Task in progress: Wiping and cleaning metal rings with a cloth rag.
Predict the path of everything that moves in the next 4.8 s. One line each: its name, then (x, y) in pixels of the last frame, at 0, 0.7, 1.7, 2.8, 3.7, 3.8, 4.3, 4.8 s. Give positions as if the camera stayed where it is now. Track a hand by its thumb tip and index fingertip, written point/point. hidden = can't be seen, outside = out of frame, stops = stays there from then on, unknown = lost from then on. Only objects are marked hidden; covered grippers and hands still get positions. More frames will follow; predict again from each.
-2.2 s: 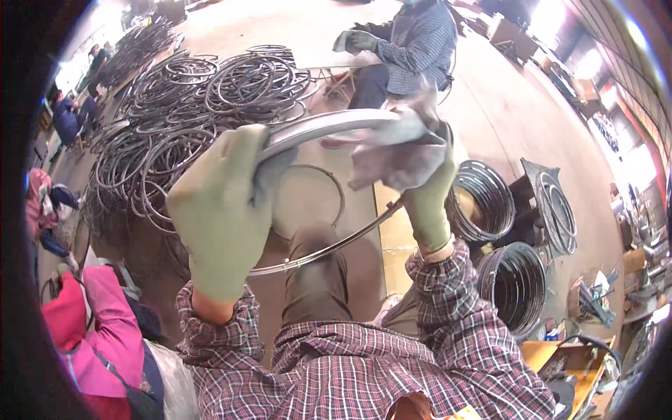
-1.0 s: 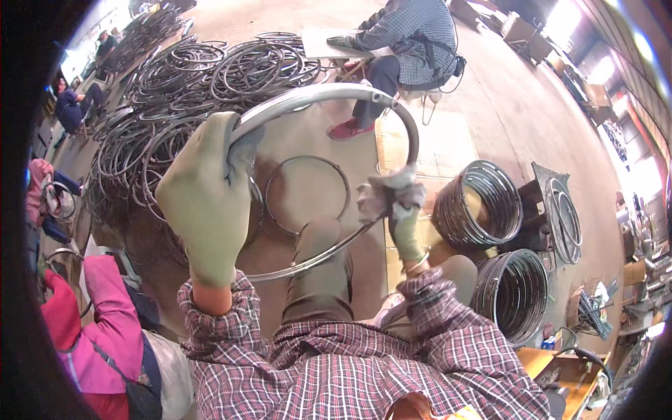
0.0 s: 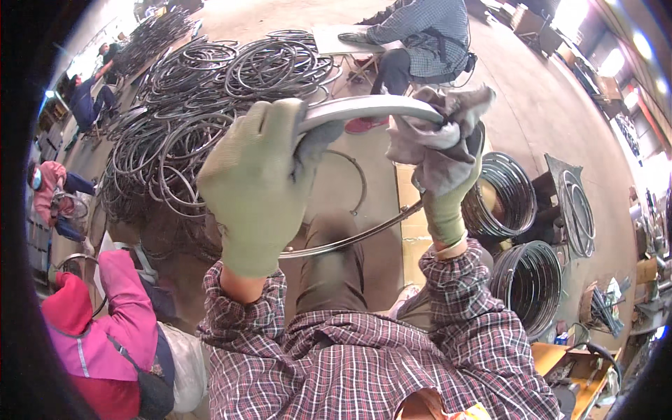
silver metal ring: (352, 178) (343, 176) (327, 164) (338, 194) (328, 188) (321, 183) (364, 201) (357, 188)
grey cloth rag: (439, 134) (421, 176) (399, 197) (391, 132) (392, 199) (403, 180) (381, 133) (390, 129)
left hand: (329, 127)/(296, 112) (312, 116)/(295, 101) (283, 104)/(266, 88) (286, 146)/(271, 124) (258, 138)/(230, 123) (214, 173)/(192, 156) (315, 143)/(290, 112) (305, 132)/(285, 112)
right hand: (439, 133)/(451, 110) (427, 166)/(431, 156) (405, 196)/(404, 179) (403, 131)/(427, 97) (397, 205)/(400, 205) (418, 188)/(426, 181) (387, 141)/(400, 110) (393, 144)/(417, 109)

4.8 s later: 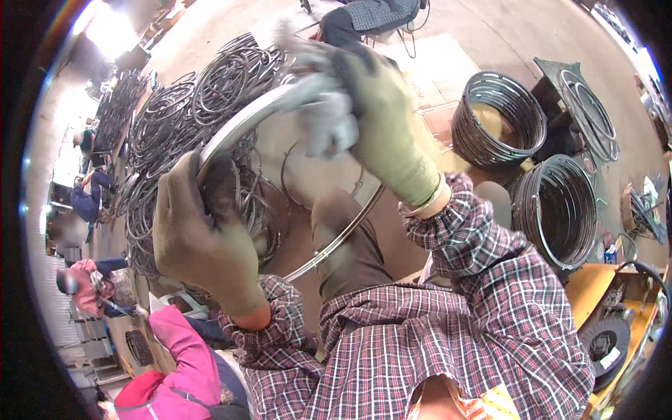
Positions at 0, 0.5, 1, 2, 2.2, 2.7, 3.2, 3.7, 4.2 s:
silver metal ring: (296, 184) (330, 167) (293, 176) (328, 182) (326, 169) (278, 164) (300, 166) (495, 151) (561, 220)
grey cloth rag: (321, 103) (336, 99) (380, 173) (388, 83) (392, 86) (380, 193) (390, 183) (520, 187) (598, 249)
left hand: (212, 164)/(191, 156) (227, 138)/(209, 128) (171, 180)/(156, 171) (224, 178)/(210, 177) (212, 177)/(203, 172) (168, 173)/(188, 170) (180, 183)/(189, 169) (336, 104)/(340, 98) (502, 117)/(511, 124)
right hand: (334, 115)/(340, 69) (349, 90)/(355, 45) (378, 161)/(375, 153) (383, 108)/(388, 61) (387, 101)/(390, 74) (379, 193)/(378, 187) (398, 176)/(389, 172) (533, 190)/(530, 176) (610, 256)/(614, 247)

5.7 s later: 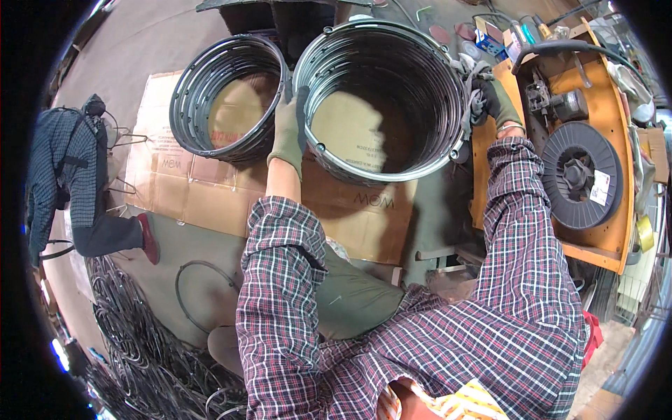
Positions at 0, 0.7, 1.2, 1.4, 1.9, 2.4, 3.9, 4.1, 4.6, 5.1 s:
silver metal ring: (380, 100) (379, 95) (375, 96) (378, 98) (386, 83) stops
grey cloth rag: (472, 92) (477, 105) (467, 107) (471, 102) (377, 162) (397, 133) (310, 232) (308, 244) (302, 241) (298, 240)
silver metal ring: (210, 299) (210, 299) (210, 299) (210, 299) (210, 299) (210, 299) (210, 299) (207, 310) (229, 314) (236, 315)
left hand: (306, 87)/(300, 76) (296, 88)/(296, 84) (307, 97)/(298, 86) (303, 92)/(296, 86) (185, 189)/(185, 160) (241, 348)/(235, 337) (261, 282)/(259, 281) (264, 229)/(266, 229) (286, 246)/(288, 245) (285, 297)/(285, 295)
right hand: (476, 78)/(469, 80) (484, 96)/(481, 91) (471, 94)/(469, 93) (466, 87)/(469, 84) (387, 154)/(367, 134) (399, 124)/(395, 103) (308, 231)/(291, 214) (303, 235)/(285, 222) (300, 239)/(282, 223) (298, 235)/(276, 224)

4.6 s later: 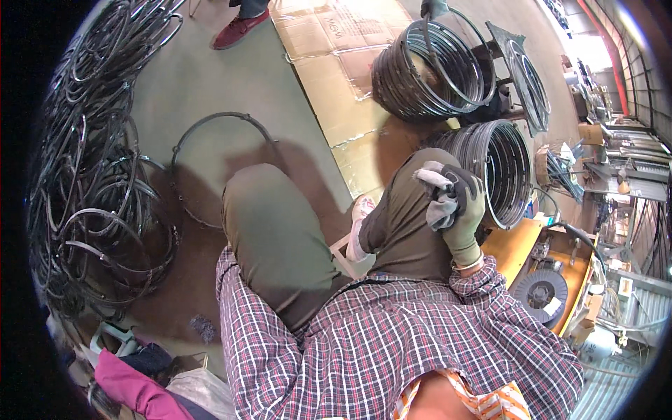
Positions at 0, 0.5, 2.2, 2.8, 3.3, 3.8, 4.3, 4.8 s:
grey cloth rag: (441, 195) (435, 192) (379, 184) (365, 158) (442, 104) (491, 22) (286, 34) outside
silver metal ring: (226, 170) (229, 178) (287, 146) (310, 110) (316, 94) (207, 154) (356, 149) (406, 144)
left hand: (302, 181)/(300, 182) (246, 216)/(245, 215) (277, 268)/(282, 269) (244, 253)/(250, 250) (133, 219)/(120, 199) unknown
right hand: (439, 193)/(448, 172) (439, 189)/(442, 168) (400, 151)/(385, 144) (378, 138)/(372, 125) (462, 76)/(441, 57) outside outside (486, 5)/outside

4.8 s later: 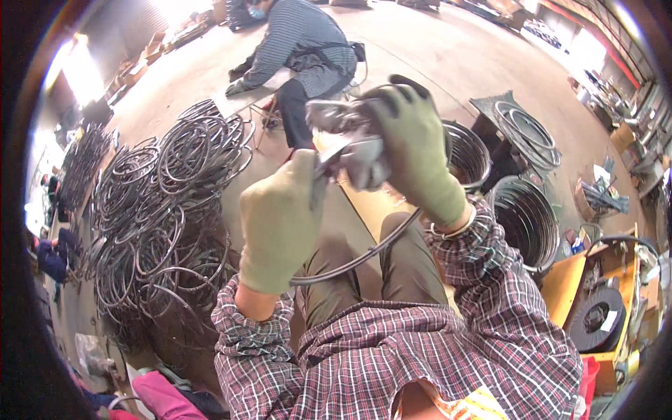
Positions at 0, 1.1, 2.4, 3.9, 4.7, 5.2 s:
grey cloth rag: (352, 142) (380, 143) (307, 139) (284, 143) (369, 181) (368, 180)
silver metal ring: (362, 202) (363, 196) (242, 233) (310, 201) (293, 224) (284, 228)
left hand: (316, 180)/(304, 174) (315, 175)/(302, 165) (192, 197)/(169, 191) (226, 166)/(214, 145) (218, 232)/(183, 221) (189, 257)/(170, 248)
right hand: (376, 130)/(374, 97) (399, 130)/(395, 107) (313, 130)/(311, 112) (305, 129)/(314, 82) (370, 189)/(366, 170) (359, 188)/(359, 166)

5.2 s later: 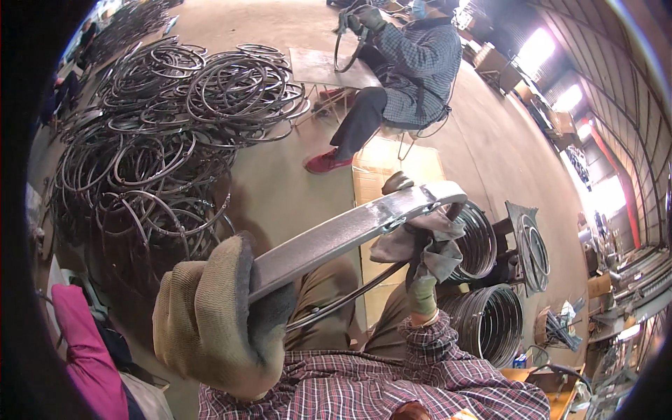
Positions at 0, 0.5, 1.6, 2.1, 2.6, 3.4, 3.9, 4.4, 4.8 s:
left hand: (265, 275)/(227, 241) (312, 282)/(255, 241) (321, 272)/(260, 233) (323, 271)/(261, 236) (327, 279)/(255, 235) (331, 280)/(263, 237) (319, 276)/(254, 235) (285, 272)/(248, 246) (283, 283)/(244, 249)
right hand: (412, 245)/(419, 223) (420, 257)/(427, 236) (426, 249)/(433, 233) (422, 248)/(430, 233) (424, 252)/(432, 238) (425, 247)/(432, 234) (426, 270)/(433, 258) (426, 258)/(432, 249) (422, 262)/(429, 252)

